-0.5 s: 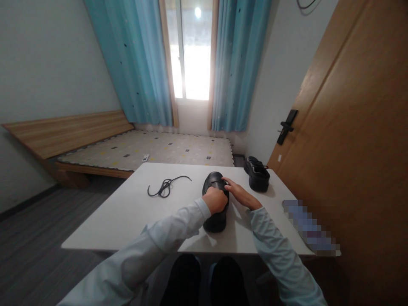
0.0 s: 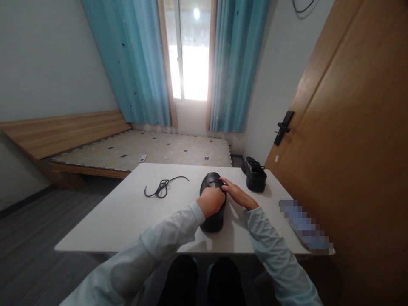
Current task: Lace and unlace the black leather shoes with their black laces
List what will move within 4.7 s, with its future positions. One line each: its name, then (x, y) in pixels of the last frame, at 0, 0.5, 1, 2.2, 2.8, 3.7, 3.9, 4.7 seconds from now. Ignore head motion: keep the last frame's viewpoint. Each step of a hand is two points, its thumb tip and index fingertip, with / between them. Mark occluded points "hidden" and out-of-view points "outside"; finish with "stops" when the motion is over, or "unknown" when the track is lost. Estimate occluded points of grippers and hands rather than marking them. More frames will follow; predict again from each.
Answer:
black leather shoe: (212, 202) (213, 202) (215, 203) (210, 191) (208, 209) (208, 209) (208, 209) (207, 205)
gray insole: hidden hidden hidden (214, 211) (197, 217) (194, 200) (186, 191) (157, 192)
left hand: (220, 199)/(218, 200) (220, 191)/(220, 192) (221, 187)/(224, 182) (224, 228)/(228, 224) (205, 245)/(217, 239) (193, 194)/(196, 186) (182, 186)/(186, 178) (152, 190)/(154, 184)
right hand: (221, 187)/(217, 179) (221, 185)/(217, 177) (221, 183)/(217, 177) (220, 196)/(217, 194) (226, 189)/(223, 188) (213, 191)/(207, 185) (215, 190)/(209, 180) (215, 193)/(210, 187)

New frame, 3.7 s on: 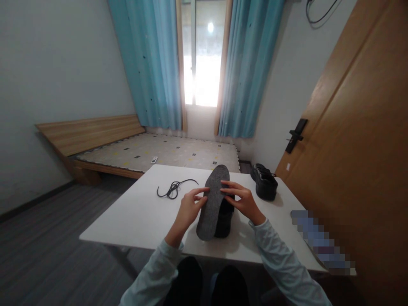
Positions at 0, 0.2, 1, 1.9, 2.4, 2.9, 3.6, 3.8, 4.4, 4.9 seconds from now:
black leather shoe: (225, 212) (225, 212) (221, 208) (223, 206) (222, 203) (221, 204) (194, 189) (181, 187) (173, 188) (173, 189)
gray insole: (212, 202) (203, 193) (172, 193) (174, 193) (174, 193) (174, 193) (174, 193) hidden hidden hidden
left hand: (206, 197)/(209, 190) (196, 189)/(200, 181) (166, 191)/(168, 185) (226, 229)/(227, 209) (225, 225)/(226, 216) (220, 222)/(224, 215) (191, 204)/(193, 203) (180, 202)/(182, 200) (170, 200)/(170, 197) (168, 200)/(167, 195)
right hand: (226, 196)/(220, 189) (227, 195)/(222, 185) (226, 197)/(221, 192) (227, 196)/(223, 193) (234, 187)/(229, 187) (235, 188)/(232, 190) stops

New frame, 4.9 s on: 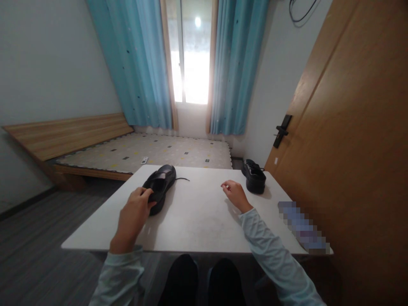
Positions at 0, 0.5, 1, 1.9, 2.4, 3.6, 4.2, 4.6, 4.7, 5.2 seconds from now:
black leather shoe: (254, 177) (254, 177) (253, 173) (251, 177) (231, 180) (213, 195) (212, 199) stops
black shoelace: (254, 167) (254, 167) (254, 167) (254, 167) (254, 167) (254, 167) (254, 167) (254, 167) (254, 167) (213, 187)
left hand: (154, 200)/(153, 194) (191, 180)/(191, 177) (203, 189)/(207, 187) (204, 193)/(209, 193) (204, 190)/(208, 189) (206, 186)/(206, 183) (208, 188)/(209, 185) stops
right hand: (224, 186)/(221, 189) (226, 185)/(223, 187) (248, 176)/(247, 173) (248, 178)/(248, 174) (228, 182)/(229, 180) (207, 208)/(210, 203) (210, 207)/(210, 208) (225, 180)/(222, 179) (222, 183)/(220, 180) (216, 192)/(214, 193)

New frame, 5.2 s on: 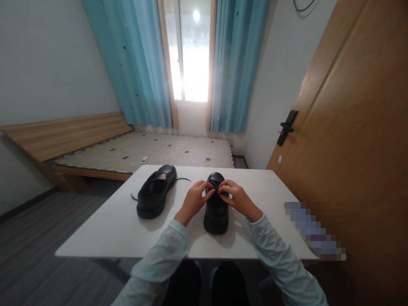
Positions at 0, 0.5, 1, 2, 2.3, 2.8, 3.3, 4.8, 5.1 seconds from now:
right hand: (220, 195)/(218, 195) (220, 192)/(217, 194) (229, 181)/(229, 185) (231, 181)/(232, 186) (222, 191)/(225, 191) (226, 193)/(226, 193) (221, 192)/(222, 191) stops

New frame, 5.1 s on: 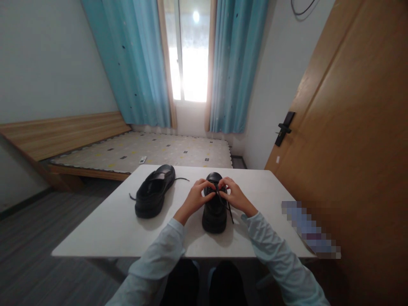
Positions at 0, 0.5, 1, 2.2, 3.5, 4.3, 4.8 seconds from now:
left hand: (214, 194)/(216, 190) (214, 191)/(216, 191) (213, 191)/(213, 190) (205, 181)/(204, 175) (219, 195)/(220, 180) stops
right hand: (220, 192)/(219, 190) (220, 191)/(220, 188) (221, 189)/(221, 187) (239, 176)/(241, 175) (220, 186)/(222, 187) (220, 183)/(222, 186) (221, 184)/(224, 179)

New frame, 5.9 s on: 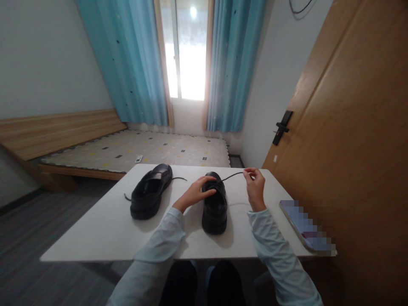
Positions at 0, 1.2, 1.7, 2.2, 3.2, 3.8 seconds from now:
black shoelace: (221, 183) (211, 188) (211, 189) (208, 184) (212, 187) (215, 186)
left hand: (215, 190)/(216, 181) (212, 184)/(211, 185) (213, 190)/(212, 186) (201, 177)/(199, 174) (190, 169)/(196, 176) (214, 191)/(213, 182)
right hand: (244, 171)/(245, 171) (216, 195)/(214, 181) (216, 194)/(214, 181) (217, 194)/(214, 180) (220, 187)/(218, 186) (221, 185)/(221, 186)

